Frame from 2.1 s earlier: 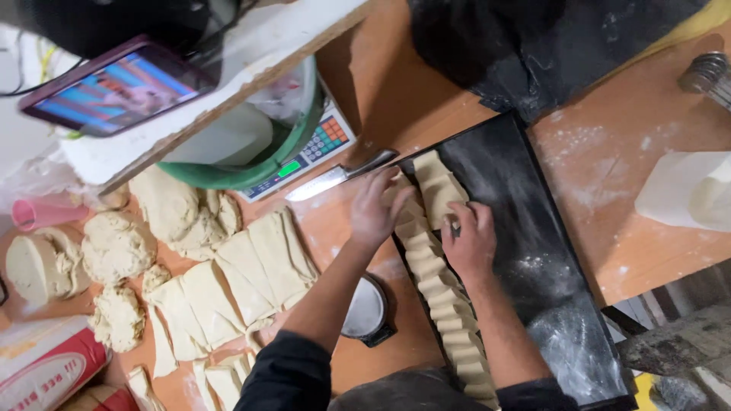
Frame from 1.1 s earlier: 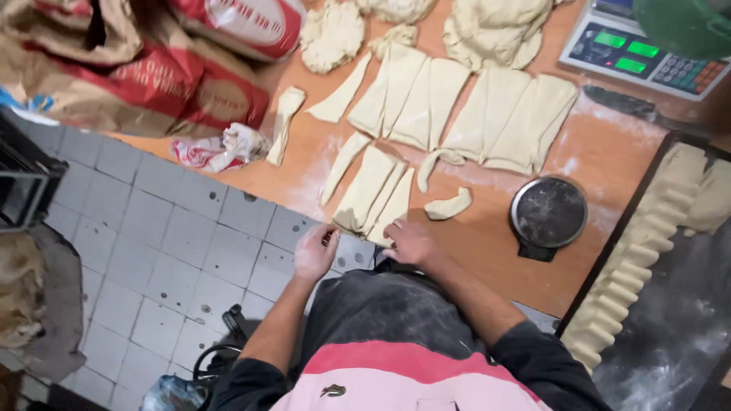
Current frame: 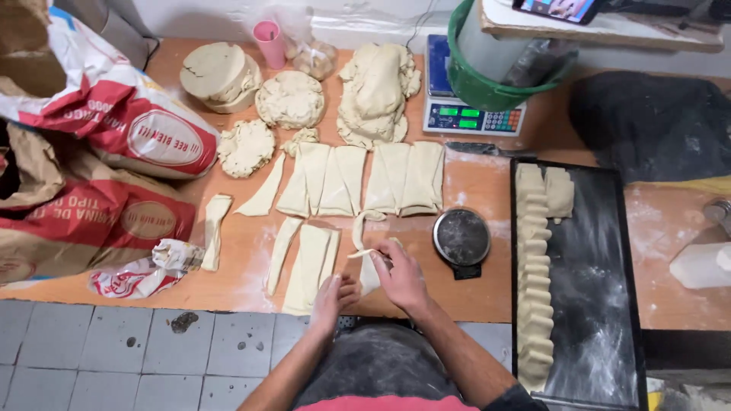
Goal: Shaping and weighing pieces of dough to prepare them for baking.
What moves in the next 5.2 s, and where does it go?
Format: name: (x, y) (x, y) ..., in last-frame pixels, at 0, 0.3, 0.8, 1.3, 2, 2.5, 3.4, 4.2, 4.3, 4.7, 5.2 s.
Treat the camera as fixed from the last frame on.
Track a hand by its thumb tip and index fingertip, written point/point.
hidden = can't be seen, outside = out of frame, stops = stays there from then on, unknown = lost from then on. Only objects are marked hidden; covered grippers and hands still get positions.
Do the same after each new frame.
folded dough triangle: (371, 269) (384, 272) (442, 280) (452, 284) (456, 244) (446, 239) (450, 227) stops
small dough scrap: (394, 244) (394, 244) (394, 244) (394, 244) (394, 244) (381, 252) (406, 308) (406, 300) (411, 299) (422, 306) (419, 309)
left hand: (335, 276)/(347, 276) (386, 247)/(389, 254) (467, 233)/(463, 237) (462, 233)/(452, 245) (448, 227)/(435, 207) (390, 248)/(383, 237) (410, 307)/(405, 306) (428, 293)/(418, 291) (434, 293)/(419, 288) (438, 293)/(427, 296) (433, 303)/(423, 306)
right hand: (372, 255)/(375, 246) (401, 271)/(409, 252) (466, 260)/(458, 266) (481, 263)/(480, 275) (508, 239)/(507, 245) (480, 235)/(490, 231) (413, 310)/(413, 301) (455, 253)/(457, 243) (444, 278)/(440, 270) (446, 294)/(437, 290) (439, 305)/(437, 298)

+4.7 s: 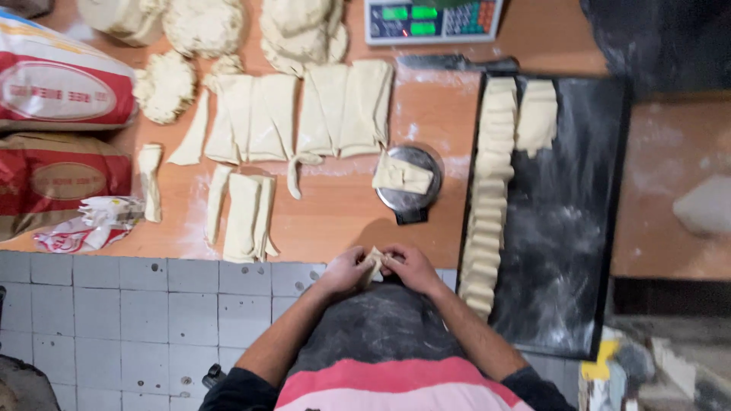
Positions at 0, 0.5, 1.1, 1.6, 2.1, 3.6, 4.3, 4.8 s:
folded dough triangle: (402, 176) (402, 176) (402, 176) (389, 182) (402, 193) (416, 193) (469, 193) (541, 171)
small dough scrap: (375, 261) (361, 272) (356, 287) (303, 221) (314, 224) stops
left hand: (373, 260)/(367, 260) (358, 277)/(354, 276) (347, 290)/(350, 290) (343, 202)/(344, 189) (389, 193)/(382, 184) (389, 194)/(379, 174) (471, 195)/(469, 189) (544, 161)/(550, 135)
right hand: (384, 260)/(378, 254) (365, 278)/(367, 270) (344, 295)/(353, 282) (406, 196)/(413, 176) (420, 201)/(426, 194) (474, 209)/(471, 201) (480, 196)/(472, 190) (563, 182)/(561, 175)

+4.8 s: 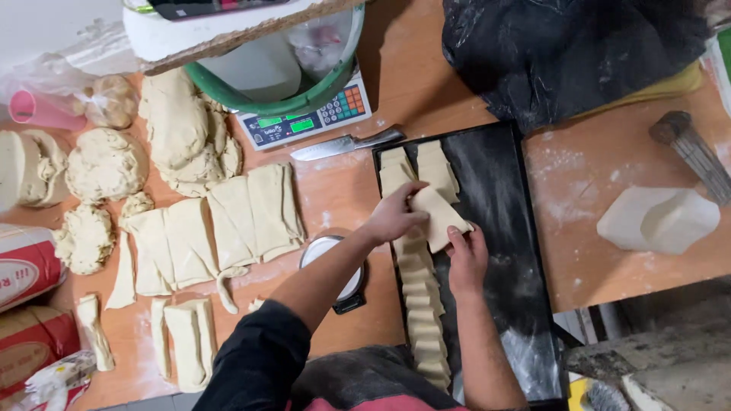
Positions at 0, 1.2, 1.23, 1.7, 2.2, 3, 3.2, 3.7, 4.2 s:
folded dough triangle: (439, 217) (374, 233) stops
folded dough triangle: hidden (175, 344) (175, 344) (171, 362) (153, 356) (153, 373) (161, 369) (156, 369) outside
small dough scrap: (257, 305) (223, 336) (216, 344) (196, 355) stops
left hand: (427, 214)/(429, 187) (204, 376)/(206, 367) (198, 383)/(200, 373) outside (160, 370)/(168, 361) (153, 379)/(162, 368) (159, 368)/(170, 358) (169, 367)/(175, 357) outside/(128, 404)
right hand: (454, 229)/(454, 220) (221, 338)/(222, 325) (209, 344)/(210, 330) (163, 345)/(163, 332) (154, 365)/(156, 352) (158, 368)/(167, 358) (160, 366)/(168, 356) (158, 372)/(167, 359) outside/(106, 393)

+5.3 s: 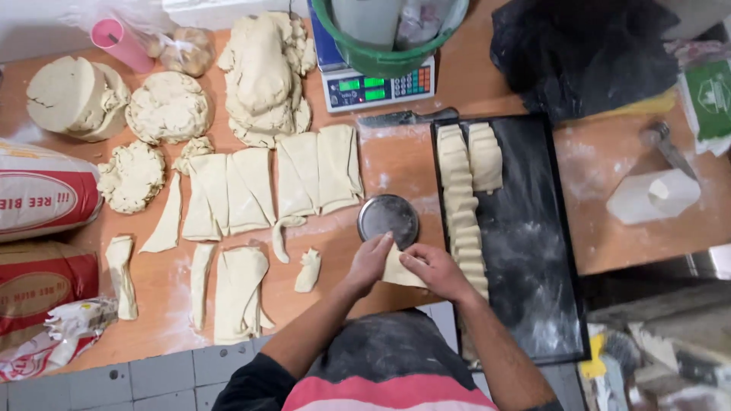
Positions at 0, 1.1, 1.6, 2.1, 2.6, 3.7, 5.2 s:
folded dough triangle: (402, 267) (385, 215) (380, 220) stops
small dough scrap: (308, 271) (308, 271) (311, 255) (340, 311) (355, 308) (390, 291) (375, 292)
left hand: (388, 236)/(395, 248) (348, 233)/(338, 225) (312, 269)/(300, 257) (345, 310)/(337, 299) (356, 313)/(351, 310) (389, 292)/(378, 292) (376, 294)/(367, 290)
right hand: (404, 259)/(400, 263) (408, 212)/(408, 208) (380, 283)/(383, 273) (349, 299)/(348, 291) (369, 293)/(366, 286) (394, 288)/(392, 279) (379, 291)/(378, 286)

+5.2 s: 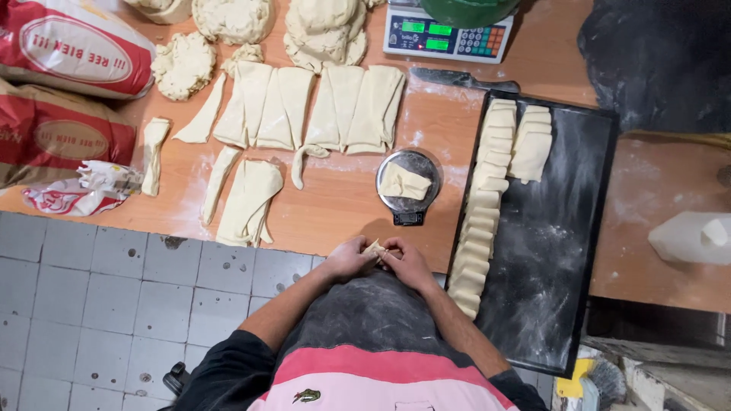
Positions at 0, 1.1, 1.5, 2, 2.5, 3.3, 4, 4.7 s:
folded dough triangle: (404, 183) (404, 183) (404, 183) (404, 183) (407, 180) (415, 196) stops
small dough scrap: (375, 251) (375, 251) (341, 243) (323, 230) (304, 218) stops
left hand: (376, 254)/(371, 248) (376, 260)/(382, 248) (344, 244)/(341, 238) (336, 216)/(337, 200) (393, 191)/(398, 183) (398, 191)/(398, 181) (389, 191)/(398, 184) (381, 217)/(402, 186)
right hand: (381, 253)/(382, 248) (402, 231)/(403, 218) (407, 209)/(408, 198) (410, 256)/(412, 250) (443, 217)/(449, 211) (439, 207)/(444, 204) (438, 217)/(443, 213) (441, 220)/(446, 215)

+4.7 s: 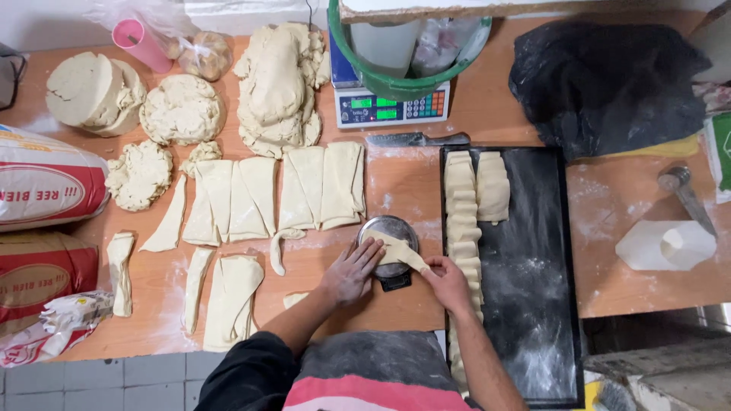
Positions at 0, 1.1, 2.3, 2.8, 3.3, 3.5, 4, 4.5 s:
folded dough triangle: (399, 251) (405, 258) (524, 222) (537, 202) (495, 215) stops
folded dough triangle: (235, 290) (235, 290) (235, 290) (235, 290) (235, 290) (235, 290) (248, 322) (332, 312)
left hand: (369, 282)/(382, 249) (377, 256)/(381, 231) (509, 215)/(513, 198) (475, 233)/(478, 224) (287, 318)/(285, 311) (243, 351)/(242, 344) (225, 346)/(219, 332) (315, 295)/(309, 298)
right hand: (425, 270)/(428, 264) (441, 264)/(441, 257) (520, 238)/(529, 231) (516, 219)/(529, 198) (333, 280)/(328, 268) (259, 286)/(261, 258) (230, 345)/(223, 333) (308, 327)/(314, 325)

